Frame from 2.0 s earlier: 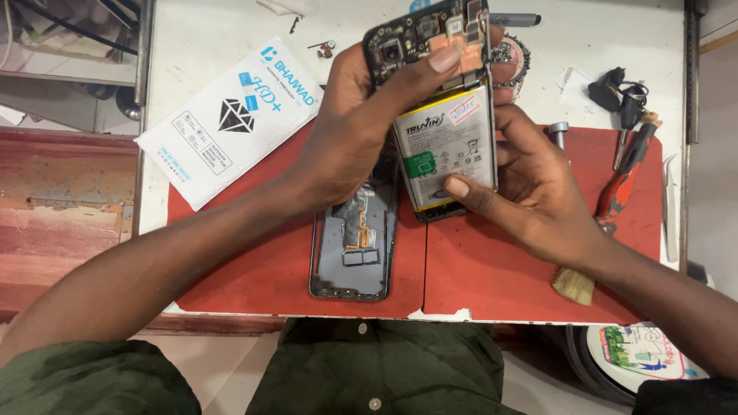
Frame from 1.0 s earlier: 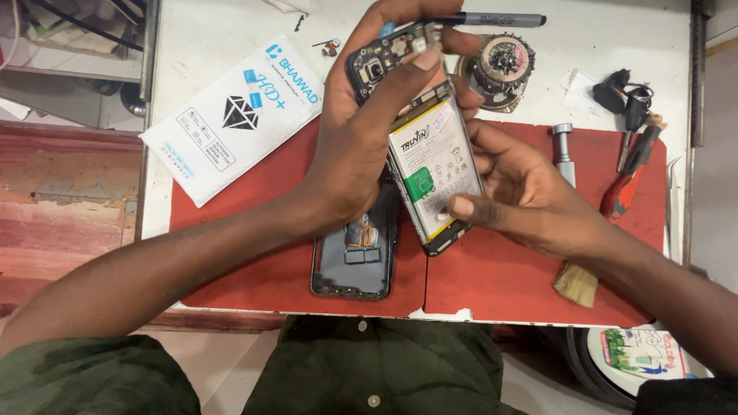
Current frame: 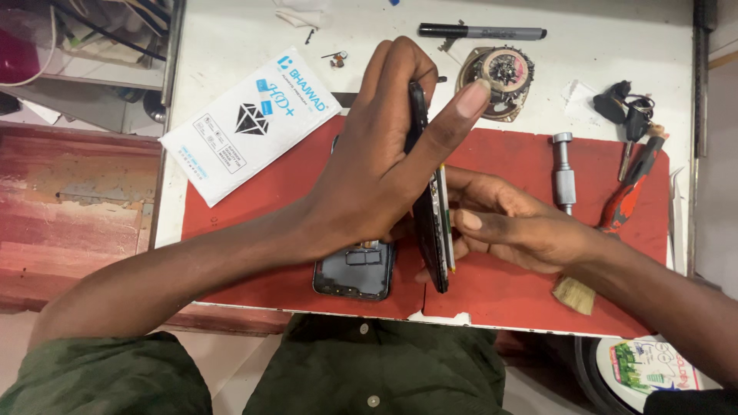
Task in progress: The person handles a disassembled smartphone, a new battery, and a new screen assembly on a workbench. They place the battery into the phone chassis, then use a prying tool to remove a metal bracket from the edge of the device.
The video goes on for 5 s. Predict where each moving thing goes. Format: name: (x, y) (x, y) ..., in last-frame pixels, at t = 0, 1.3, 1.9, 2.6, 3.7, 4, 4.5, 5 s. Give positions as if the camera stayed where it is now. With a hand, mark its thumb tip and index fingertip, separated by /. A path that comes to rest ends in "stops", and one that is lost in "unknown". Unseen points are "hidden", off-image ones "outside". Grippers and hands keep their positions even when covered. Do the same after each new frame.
silver phone battery with yellow edges: (444, 219) (495, 176) (474, 188) (482, 193) (525, 239) (541, 230) stops
phone chassis with circuit board and orange ribbon: (429, 187) (402, 173) (447, 174) (429, 177) (399, 155) (413, 174) (468, 196) (495, 190)
left hand: (477, 109)/(421, 111) (402, 65)/outside (439, 96)/(430, 30) (394, 53)/(446, 82) (359, 15)/(434, 15) (393, 31)/(465, 47) (465, 104)/(472, 54) (490, 167)/(495, 140)
right hand: (465, 217)/(409, 184) (477, 144)/(454, 139) (429, 130)/(428, 121) (417, 135)/(424, 122) (548, 239)/(561, 205) (562, 235)/(574, 200) (493, 233)/(485, 192) (508, 230)/(507, 191)

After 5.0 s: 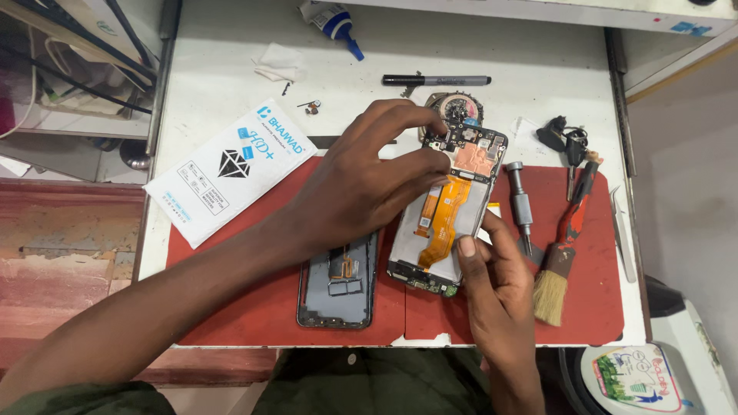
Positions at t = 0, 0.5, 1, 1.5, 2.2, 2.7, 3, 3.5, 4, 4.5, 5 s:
phone chassis with circuit board and orange ribbon: (450, 209) (431, 221) (445, 218) (460, 215) (421, 212) (421, 228) (413, 217) (391, 184) (342, 150) (269, 272) (476, 237)
replacement screen with silver back and orange flex cable: hidden hidden hidden hidden hidden (457, 233) (450, 237) (439, 244) (471, 238) (540, 222) (606, 241)
left hand: (440, 189)/(440, 166) (411, 182)/(425, 165) (418, 183)/(438, 166) (453, 224)/(471, 204) (469, 234)/(433, 115) (457, 231)/(447, 147) (452, 215)/(436, 129) (433, 170)/(408, 85) (389, 121)/(355, 70) (311, 258)/(279, 166) (503, 238)/(479, 155)
right hand: (466, 243)/(464, 210) (456, 250)/(453, 218) (467, 249)/(461, 218) (485, 246)/(473, 215) (436, 261)/(442, 228) (470, 274)/(444, 229) (466, 280)/(450, 229) (425, 300)/(446, 225) (453, 285)/(479, 218) (537, 258)/(551, 204) (631, 280)/(615, 238)

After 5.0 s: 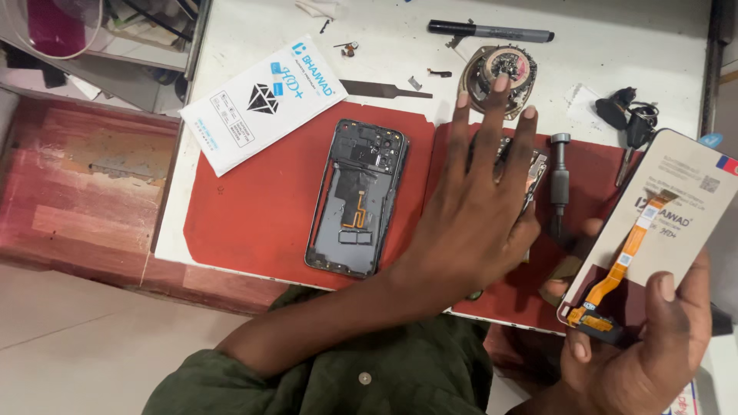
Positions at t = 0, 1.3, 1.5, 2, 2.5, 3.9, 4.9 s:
phone chassis with circuit board and orange ribbon: (502, 210) (485, 218) stops
replacement screen with silver back and orange flex cable: (649, 233) (426, 238) (356, 239) (316, 201) (258, 177) (267, 169) (267, 169)
white Bhaiwad screen sleeve: (262, 105) (218, 124) (235, 171) stops
left hand: (532, 213)/(526, 114) (255, 167)/(158, 81) (263, 205)/(181, 145) (260, 266)/(218, 175) (226, 247)/(190, 190) (226, 253)/(228, 240) (236, 294)/(245, 278)
right hand: (671, 277)/(661, 231) (419, 266)/(430, 203) (348, 274)/(367, 203) (313, 245)/(340, 183) (244, 212)/(279, 152) (272, 290)/(275, 275) (272, 307)/(267, 288)

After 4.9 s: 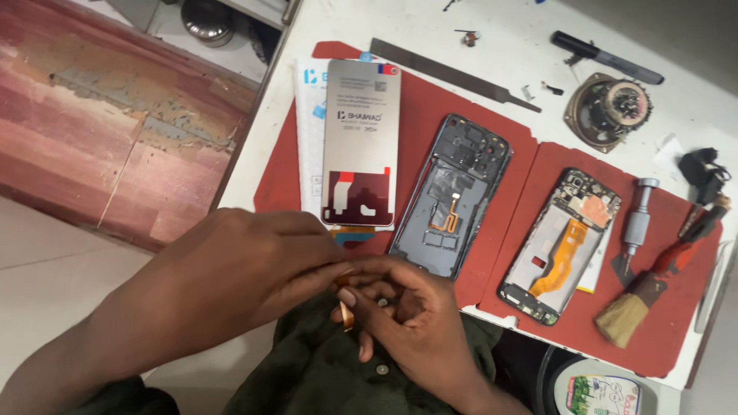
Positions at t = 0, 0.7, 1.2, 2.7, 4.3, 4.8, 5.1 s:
replacement screen with silver back and orange flex cable: (361, 143) (361, 143) (361, 143) (361, 143) (361, 143) (350, 144) (346, 148)
left hand: (334, 282)/(336, 263) (340, 172)/(327, 150) (322, 264)/(331, 244) (456, 9)/outside (338, 4)/outside (317, 260)/(319, 224) (308, 253)/(315, 204)
right hand: (352, 298)/(341, 274) (348, 297)/(340, 276) (347, 296)/(339, 275) (352, 297)/(343, 269) (352, 287)/(346, 239) (359, 266)/(370, 251) (349, 248)/(350, 232)

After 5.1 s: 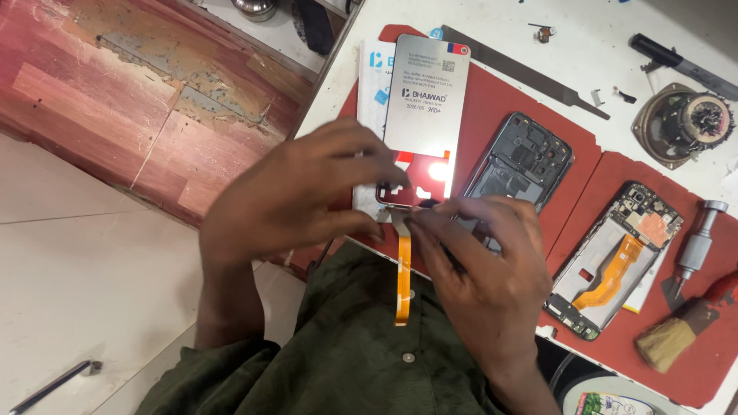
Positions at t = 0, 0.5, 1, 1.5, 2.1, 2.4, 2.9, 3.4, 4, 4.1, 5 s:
replacement screen with silver back and orange flex cable: (423, 123) (426, 125) (408, 132) (405, 136) (406, 135) (405, 135) (405, 135) (407, 134) (408, 132) stops
left hand: (375, 228)/(390, 178) (438, 160)/(476, 114) (426, 167)/(442, 97) (423, 153)/(440, 95) (420, 156)/(443, 99) (422, 154)/(441, 96) (423, 156)/(442, 96) (418, 151)/(442, 93) (414, 150)/(443, 100) (408, 153)/(442, 111) (404, 216)/(395, 38)
right hand: (419, 227)/(426, 210) (421, 224)/(416, 207) (420, 233)/(407, 218) (418, 213)/(411, 203) (412, 204)/(412, 197) (409, 207)/(409, 194) (422, 209)/(413, 197) (432, 211)/(419, 194) (422, 208)/(409, 196) (423, 208)/(412, 195) (423, 197)/(436, 135)

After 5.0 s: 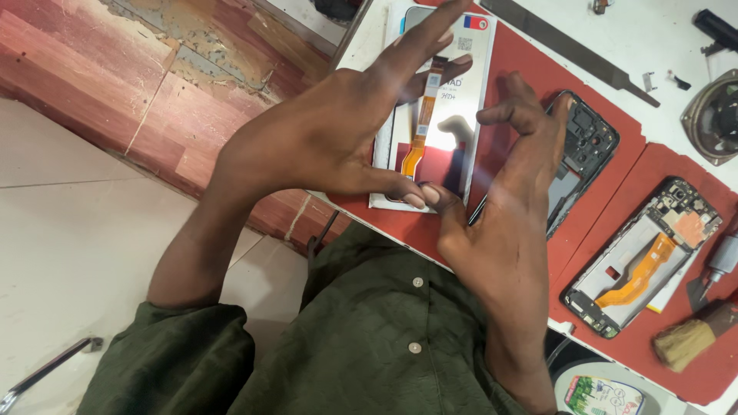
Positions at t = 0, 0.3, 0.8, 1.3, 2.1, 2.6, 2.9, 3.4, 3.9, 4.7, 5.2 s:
left hand: (430, 206)/(440, 4) (413, 176)/outside (432, 167)/(445, 7) (439, 179)/(457, 14) (434, 186)/(452, 16) (439, 151)/outside (434, 150)/(472, 0) (438, 148)/(486, 13) (444, 144)/(498, 29) (464, 82)/(488, 45) (475, 22)/(496, 6)
right hand: (448, 185)/(472, 119) (445, 186)/(490, 113) (437, 184)/(483, 125) (444, 184)/(508, 107) (419, 181)/(508, 105) (418, 174)/(523, 94) (416, 173)/(519, 82) (414, 165)/(510, 74) (389, 236)/(420, 182) (394, 255)/(435, 187) (397, 251)/(446, 189)

